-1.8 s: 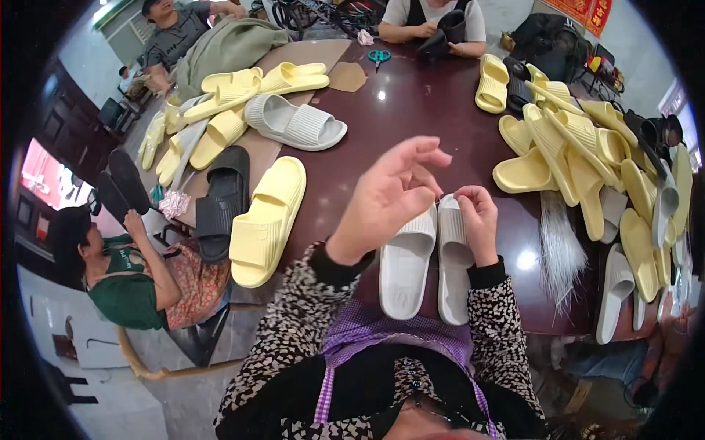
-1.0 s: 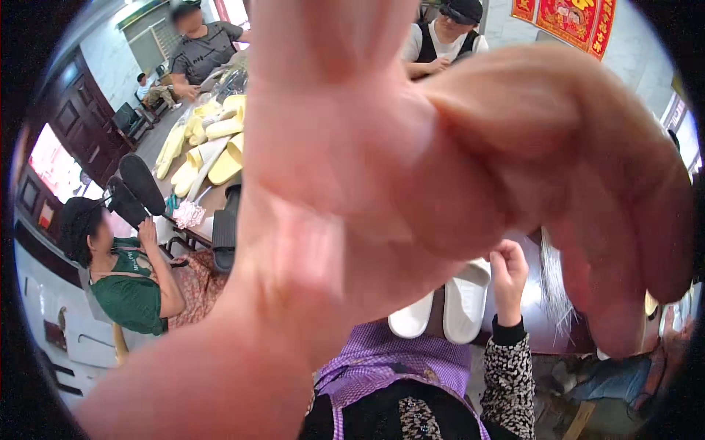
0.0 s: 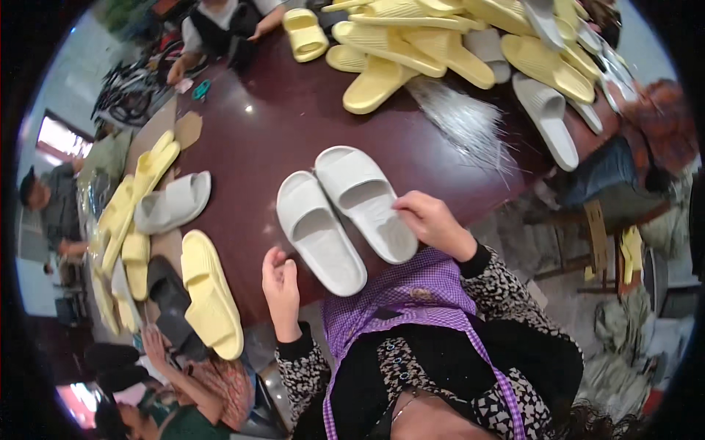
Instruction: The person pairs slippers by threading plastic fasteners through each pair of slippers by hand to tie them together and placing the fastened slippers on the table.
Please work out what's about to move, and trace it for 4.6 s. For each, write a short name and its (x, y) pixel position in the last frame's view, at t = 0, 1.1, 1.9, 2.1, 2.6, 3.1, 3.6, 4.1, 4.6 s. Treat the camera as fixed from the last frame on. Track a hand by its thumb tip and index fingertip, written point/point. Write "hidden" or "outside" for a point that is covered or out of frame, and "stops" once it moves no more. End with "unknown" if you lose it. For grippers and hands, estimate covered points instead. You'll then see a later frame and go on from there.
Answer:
pair of light gray slippers: (344, 218) (376, 139) outside outside outside outside hidden hidden hidden
yellow slipper: (217, 317) (217, 317) (217, 317) (217, 317) (217, 317) (216, 313) (279, 270) (294, 260) (282, 259)
yellow slipper: (202, 262) (202, 262) (202, 262) (202, 262) (202, 262) (206, 256) (302, 192) (334, 169) (355, 190)
left hand: (289, 261)/(281, 247) (294, 258)/(291, 247) (299, 256)/(297, 246) (297, 263)/(292, 253) (214, 359)/(205, 357) (232, 346)/(218, 336) (266, 318)/(246, 294) (268, 308)/(255, 289) (218, 224)/(222, 213)
right hand: (407, 205)/(404, 199) (388, 136)/(404, 132) outside outside (356, 172)/(345, 165) (351, 209)/(343, 205) (345, 183)/(336, 186) (364, 159)/(361, 167) (352, 140)/(348, 141)

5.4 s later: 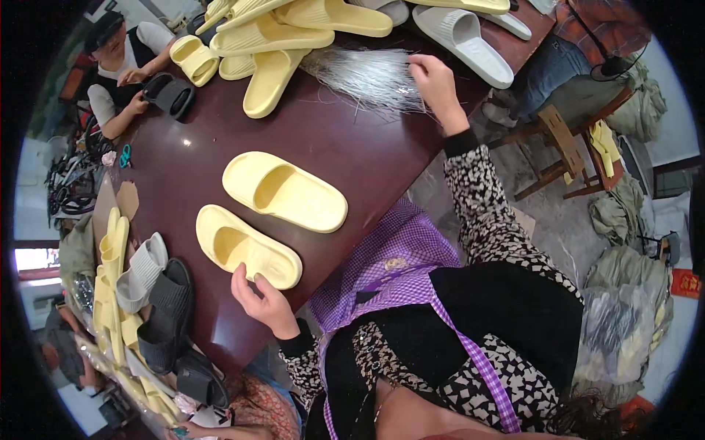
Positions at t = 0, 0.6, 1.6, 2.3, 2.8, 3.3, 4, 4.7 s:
yellow slipper: (249, 245) (249, 252) (250, 254) (242, 245) (235, 244) (216, 245) stops
thin clear plastic fastener: hidden hidden hidden (415, 102) (457, 95) (336, 169) (293, 210) (287, 211)
left hand: (255, 277)/(241, 267) (271, 279)/(257, 267) (272, 279)/(260, 268) (265, 273)/(253, 262) (260, 271)/(248, 259) (288, 225)/(270, 205) (274, 237)/(260, 226) (265, 258)/(261, 254)
right hand: (413, 65)/(412, 59) (404, 54)/(402, 51) (401, 53)/(399, 50) (426, 91)/(419, 85) (471, 85)/(468, 71) (363, 161)/(359, 162) (326, 180)/(315, 185) (318, 153)/(307, 154)

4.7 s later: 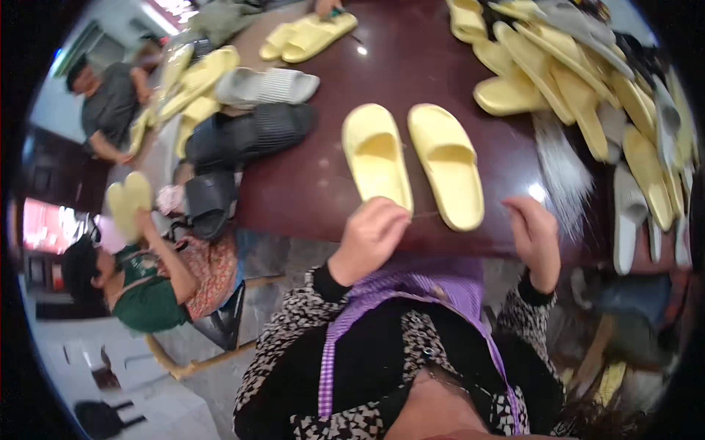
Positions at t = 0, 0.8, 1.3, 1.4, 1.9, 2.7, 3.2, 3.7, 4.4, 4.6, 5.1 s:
yellow slipper: (377, 156) (377, 156) (377, 156) (377, 156) (375, 183) (378, 184) (377, 188) (376, 184) (394, 223) (405, 231) (395, 256)
yellow slipper: (446, 165) (446, 165) (446, 165) (446, 165) (440, 183) (437, 192) (432, 199) (433, 201) (453, 253) stops
thin clear plastic fastener: (457, 214) (419, 220) (418, 182) (420, 180) (407, 189) (406, 192) hidden hidden (415, 147) (416, 157) (427, 132)
left hand: (403, 219)/(403, 213) (381, 241)/(380, 241) (396, 202)/(390, 207) (398, 198)/(392, 205) (384, 221)/(380, 222) (402, 236)/(406, 225) (402, 248)/(411, 232) (410, 230)/(416, 210) (426, 241)/(425, 229) (431, 243)/(428, 236) (410, 251)/(406, 250)
right hand: (516, 209)/(511, 201) (454, 188)/(448, 183) (458, 172)/(455, 161) (465, 165)/(461, 154) (459, 141)/(454, 129) (445, 144)/(442, 133) (458, 140)/(454, 135) (461, 140)/(458, 133) (426, 151)/(431, 148) (419, 155)/(423, 151) (429, 137)/(430, 139)

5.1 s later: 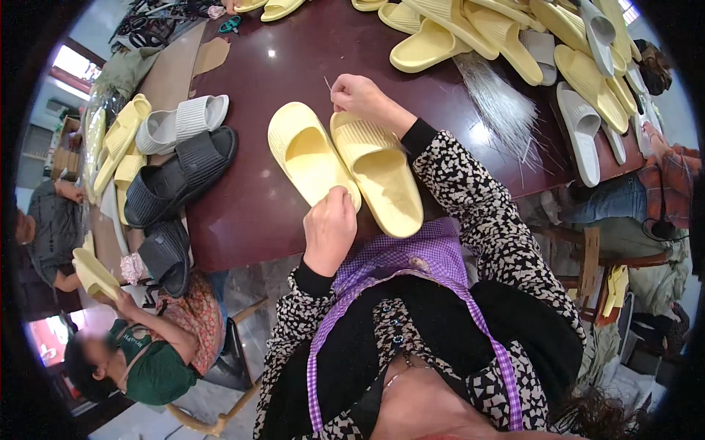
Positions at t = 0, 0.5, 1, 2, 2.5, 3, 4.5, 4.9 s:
thin clear plastic fastener: (328, 88) (339, 82) (321, 78) (353, 92) (362, 92) (348, 98) (345, 102) (343, 104)
left hand: (349, 198)/(345, 198) (327, 180)/(326, 179) (326, 157)/(326, 152) (343, 108)/(343, 96) (360, 104)/(361, 104) (337, 99)/(341, 99) (330, 104)/(337, 109) (330, 106)/(337, 112)
right hand: (334, 95)/(336, 98) (341, 91)/(343, 92) (328, 86)/(327, 86) (361, 91)/(360, 90) (370, 95)/(370, 91) (362, 105)/(363, 104) (360, 103)/(358, 104) (359, 105)/(357, 107)

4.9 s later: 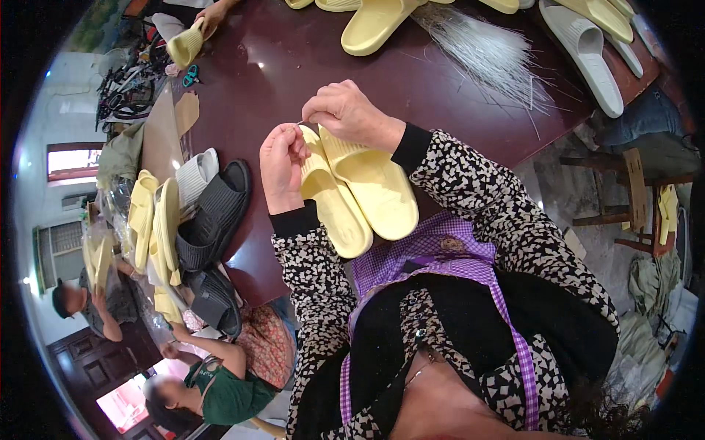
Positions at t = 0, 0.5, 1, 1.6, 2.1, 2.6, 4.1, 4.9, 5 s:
yellow slipper: (334, 200) (334, 200) (334, 200) (334, 200) (325, 188) (337, 178) hidden hidden hidden
yellow slipper: (372, 184) (372, 184) (372, 184) (372, 184) (364, 160) (351, 125) hidden hidden hidden
black slipper: (203, 234) (203, 234) (203, 234) (203, 234) (203, 234) (203, 234) (203, 234) (222, 214) (229, 207)
black slipper: (227, 191) (227, 191) (227, 191) (227, 191) (227, 191) (227, 191) (227, 191) (251, 166) (263, 160)
thin clear plastic fastener: (300, 122) (300, 122) (306, 126) (304, 95) (309, 114) (293, 105) hidden hidden hidden
left hand: (290, 129)/(298, 132) (291, 125)/(297, 124) (297, 128)/(301, 127) (287, 116)/(290, 107) (265, 160)/(266, 154) (277, 157)/(277, 152) (269, 165)/(271, 160) (216, 219)/(199, 237) (223, 214)/(205, 231)
right hand: (313, 117)/(313, 119) (310, 120)/(311, 122) (313, 123)/(315, 126) (323, 102)/(319, 100) (349, 177)/(350, 168) (339, 157)/(350, 145) (322, 96)/(307, 92) (343, 118)/(333, 118) (338, 117)/(328, 110)

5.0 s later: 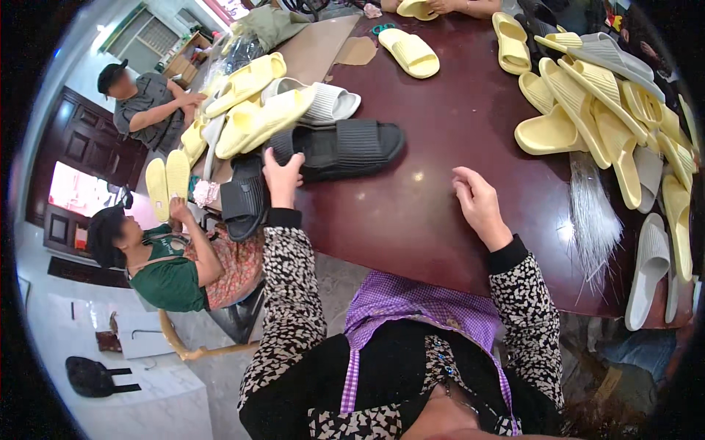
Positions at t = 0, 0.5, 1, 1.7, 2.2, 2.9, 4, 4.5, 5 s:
black slipper: (308, 152) (359, 146) (344, 160) (399, 160) stops
black slipper: (368, 145) (427, 138) (459, 138) (455, 170) stops
thin clear plastic fastener: hidden hidden hidden hidden hidden hidden (558, 236) (556, 231) (516, 239)
left hand: (301, 154)/(272, 149) (351, 157)/(318, 145) (318, 163)/(294, 145) (388, 156)/(389, 125) (364, 164)/(364, 153) (361, 163)/(362, 154) (363, 143)/(364, 134) (419, 159)/(425, 149) (503, 233)/(517, 230)
right hand: (459, 182)/(458, 170) (454, 153)/(448, 157) (506, 135)/(499, 135) (495, 127)/(498, 125) (602, 201)/(603, 198) (600, 206)/(600, 204) (568, 239)/(565, 234) (553, 254)/(550, 254) (498, 267)/(494, 269)

